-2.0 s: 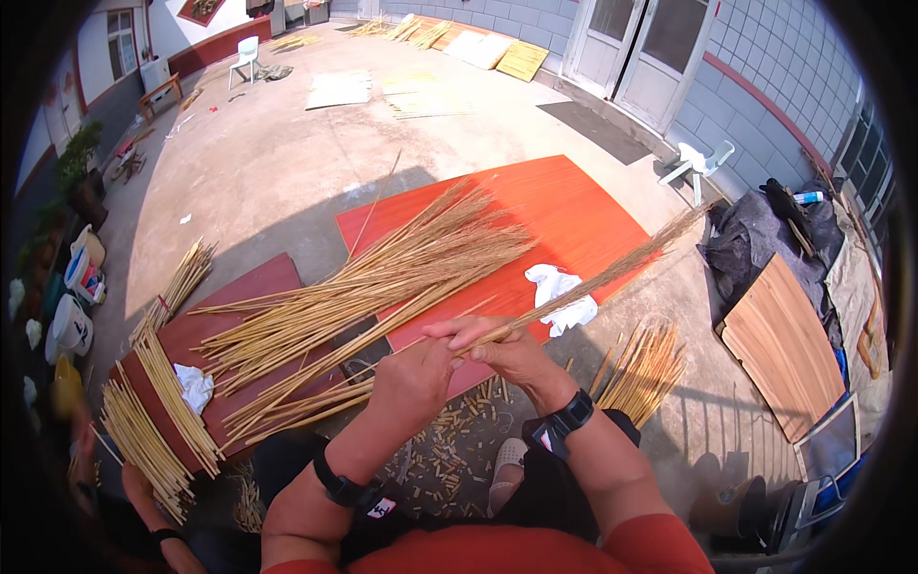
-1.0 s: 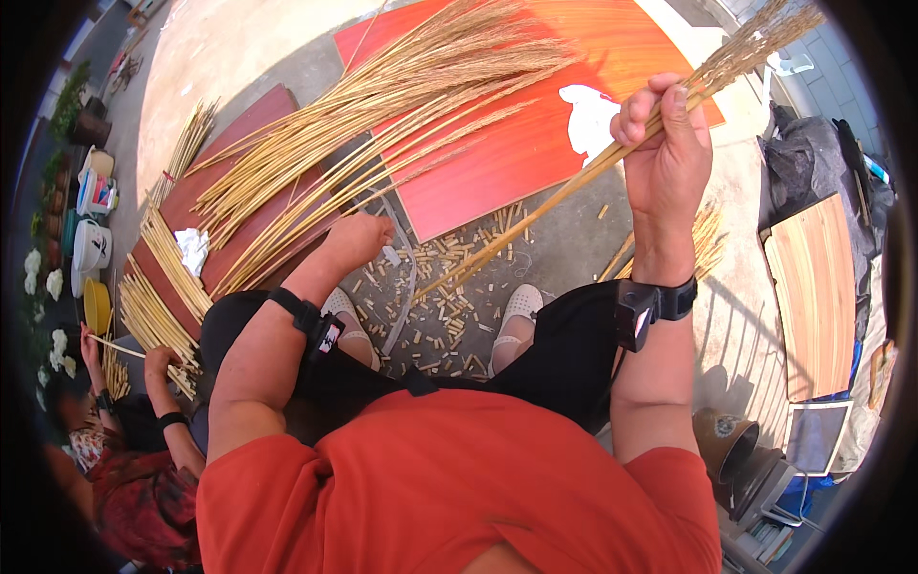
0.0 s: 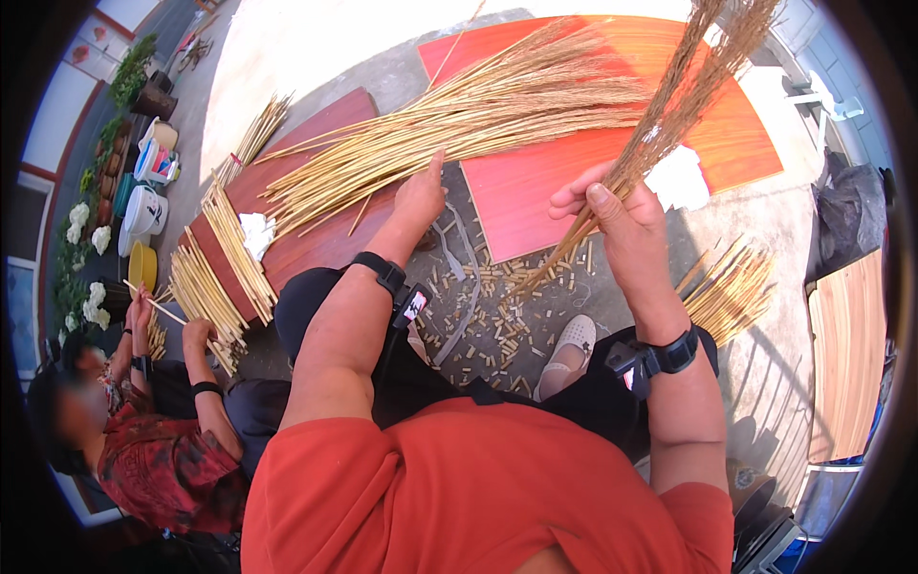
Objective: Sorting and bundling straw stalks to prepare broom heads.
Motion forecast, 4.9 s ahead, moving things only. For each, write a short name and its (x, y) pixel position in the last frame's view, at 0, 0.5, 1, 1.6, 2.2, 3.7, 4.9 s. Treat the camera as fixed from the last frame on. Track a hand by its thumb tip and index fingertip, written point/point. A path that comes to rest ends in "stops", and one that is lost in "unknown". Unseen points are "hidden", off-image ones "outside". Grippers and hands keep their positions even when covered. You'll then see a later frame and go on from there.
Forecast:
small bunch of tasseled straw stalks: (620, 184) (526, 184) (535, 145) (525, 147) (570, 199) (699, 166) (703, 154)
left hand: (443, 188)/(436, 144) (485, 173)/(490, 158) (501, 222)/(524, 198) (514, 251)/(526, 245) (547, 259)/(533, 251) (515, 276)/(516, 284) (463, 179)/(498, 196)
right hand: (592, 180)/(574, 183) (511, 176)/(497, 170) (487, 158)/(478, 157) (487, 186)/(477, 182) (528, 204)/(525, 188) (716, 149)/(701, 132) (685, 140)/(680, 134)

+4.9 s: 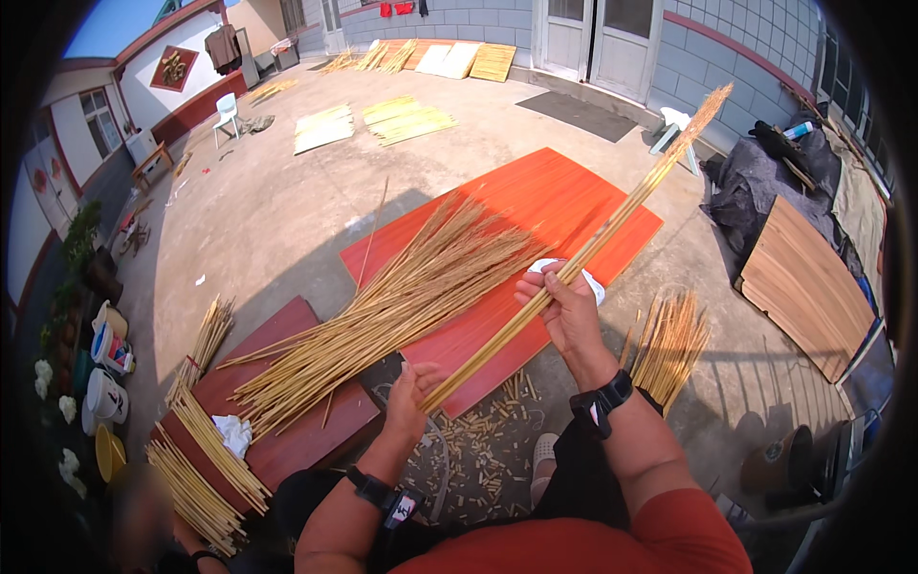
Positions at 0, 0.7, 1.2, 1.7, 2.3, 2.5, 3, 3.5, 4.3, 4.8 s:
small bunch of tasseled straw stalks: (569, 270) (564, 273) (461, 273) (549, 286) (491, 300) (500, 302) (451, 301) (438, 305) (446, 311) (455, 309)
left hand: (405, 360)/(436, 365) (488, 407)/(497, 415) (474, 382)/(484, 380) (489, 422)/(492, 423) (477, 382)/(487, 382) (479, 386)/(489, 385) (459, 373)/(470, 371) (448, 363)/(456, 362) (451, 367)/(457, 364) (454, 368)/(461, 364)
right hand: (550, 270)/(546, 266) (545, 277)/(538, 284) (454, 363)/(449, 365) (541, 278)/(529, 289) (476, 330)/(466, 332) (499, 313)/(485, 315) (462, 356)/(456, 353) (790, 479)/(759, 513) (728, 521)/(693, 551) (714, 527)/(700, 567)

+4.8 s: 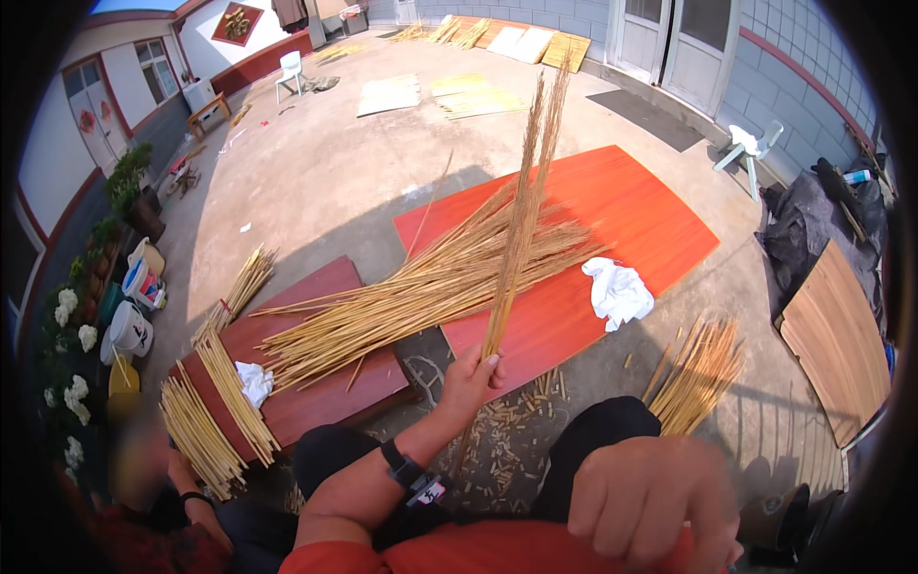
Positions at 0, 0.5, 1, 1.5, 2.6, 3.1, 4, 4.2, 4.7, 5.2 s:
small bunch of tasseled straw stalks: (505, 294) (498, 300) (513, 317) (549, 316) (544, 319) (519, 345) (507, 347) (541, 350) (525, 344) (514, 340)
left hand: (493, 354)/(501, 351) (493, 354)/(501, 353) (511, 357)/(523, 359) (523, 374)/(532, 376) (533, 381)/(544, 377) (522, 360)/(532, 364) (512, 355)/(522, 361) (531, 380)/(538, 388) (524, 362)/(534, 364) (513, 352)/(520, 353)
right hand: (729, 569)/outside (687, 549)/(640, 554) (523, 318)/(512, 315) (573, 279)/(564, 279) (534, 309)/(533, 310) (540, 297)/(519, 317) (509, 335)/(516, 334) (536, 306)/(533, 307) (557, 290)/(534, 301) (518, 338)/(528, 348)

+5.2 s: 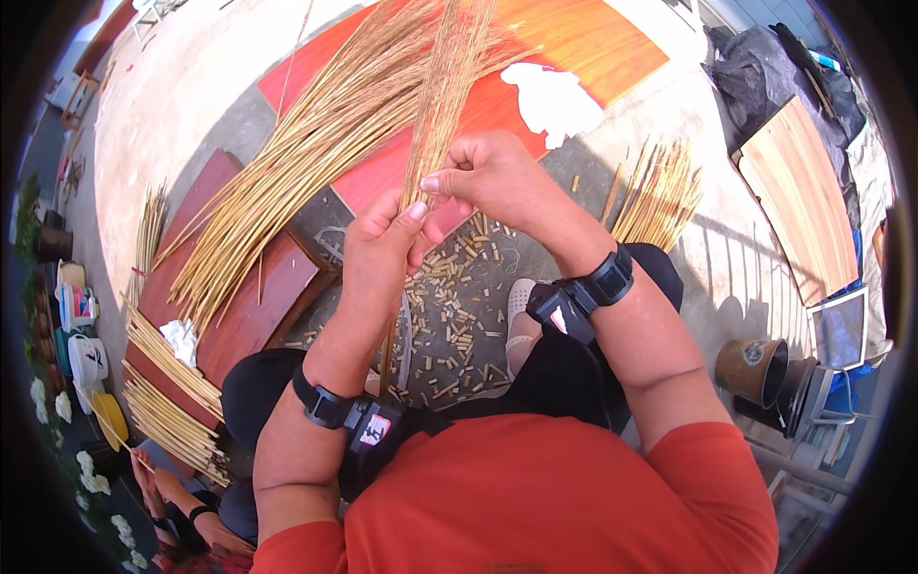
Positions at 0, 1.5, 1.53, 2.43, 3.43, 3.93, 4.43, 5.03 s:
small bunch of tasseled straw stalks: (422, 179) (378, 193) (369, 189) (409, 169) (415, 193) (393, 192) (459, 192) (429, 197)
left hand: (423, 198)/(435, 196) (407, 203)/(406, 199) (399, 200)/(398, 197) (427, 200)/(429, 179) (430, 202)/(430, 209) (408, 191)/(410, 198) (463, 203)/(461, 179) (443, 202)/(453, 193)
right hand: (425, 177)/(444, 187) (491, 149)/(496, 147) (499, 144)/(504, 140) (442, 179)/(448, 179) (469, 179)/(456, 176) (496, 136)/(501, 138) (448, 158)/(458, 169) (442, 170)/(446, 176)

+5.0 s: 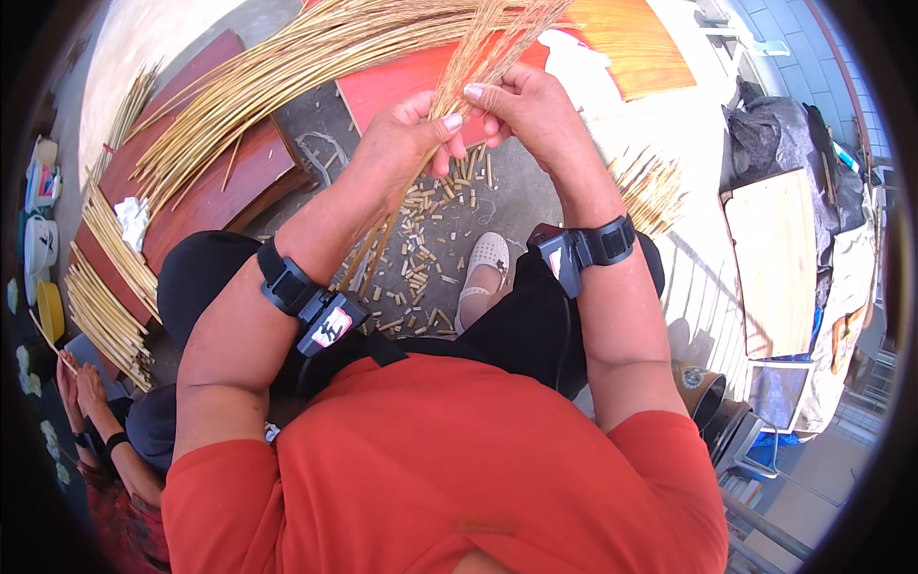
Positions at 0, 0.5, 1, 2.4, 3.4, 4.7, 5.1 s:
left hand: (459, 116)/(470, 112) (453, 106)/(466, 105) (459, 107)/(470, 101) (460, 101)/(471, 104) (459, 97)/(469, 93) (458, 117)/(463, 106) (455, 110)/(462, 106)
right hand: (469, 85)/(469, 94) (465, 87)/(470, 90) (468, 95)/(471, 100) (484, 72)/(478, 78) (472, 86)/(479, 97) (467, 100)/(477, 106) (470, 100)/(479, 107)

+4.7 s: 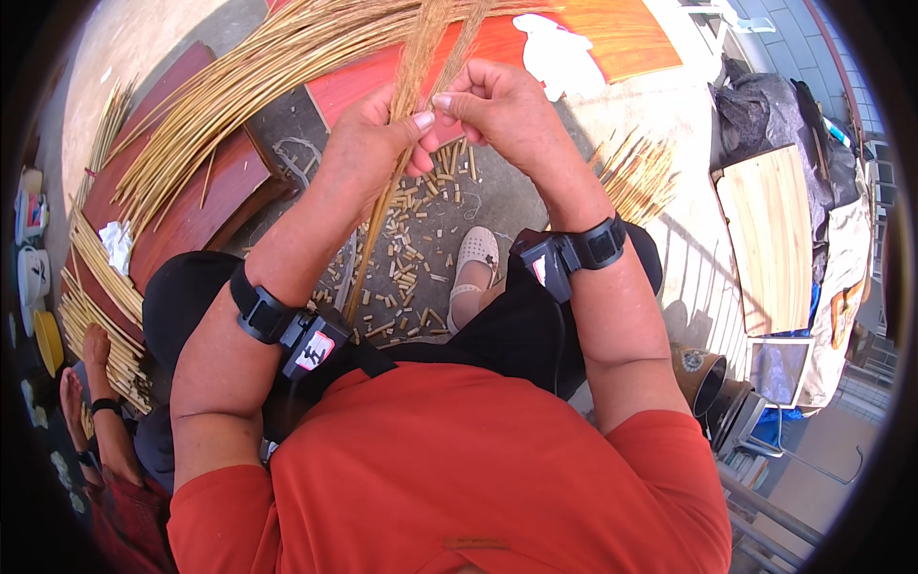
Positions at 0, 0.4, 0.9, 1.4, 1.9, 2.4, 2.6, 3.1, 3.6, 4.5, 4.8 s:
small bunch of tasseled straw stalks: (412, 112) (407, 110) (404, 106) (384, 97) (397, 97) (425, 126) (423, 128) (421, 125) (424, 128) (432, 120) (431, 121)
left hand: (429, 114)/(434, 101) (426, 107)/(434, 102) (432, 103)/(432, 103) (414, 89)/(415, 86) (427, 95)/(424, 91) (445, 125)/(446, 121) (443, 131)/(446, 125) (443, 130)/(444, 123) (442, 132)/(445, 130) (454, 120)/(463, 123) (452, 121)/(462, 121)
right hand: (438, 95)/(449, 101) (441, 96)/(452, 102) (444, 87)/(444, 95) (486, 43)/(460, 47) (435, 81)/(438, 83) (500, 46)/(490, 49) (485, 58)/(464, 51) (469, 60)/(457, 60) (454, 80)/(451, 73) (482, 64)/(477, 73) (479, 64)/(475, 70)

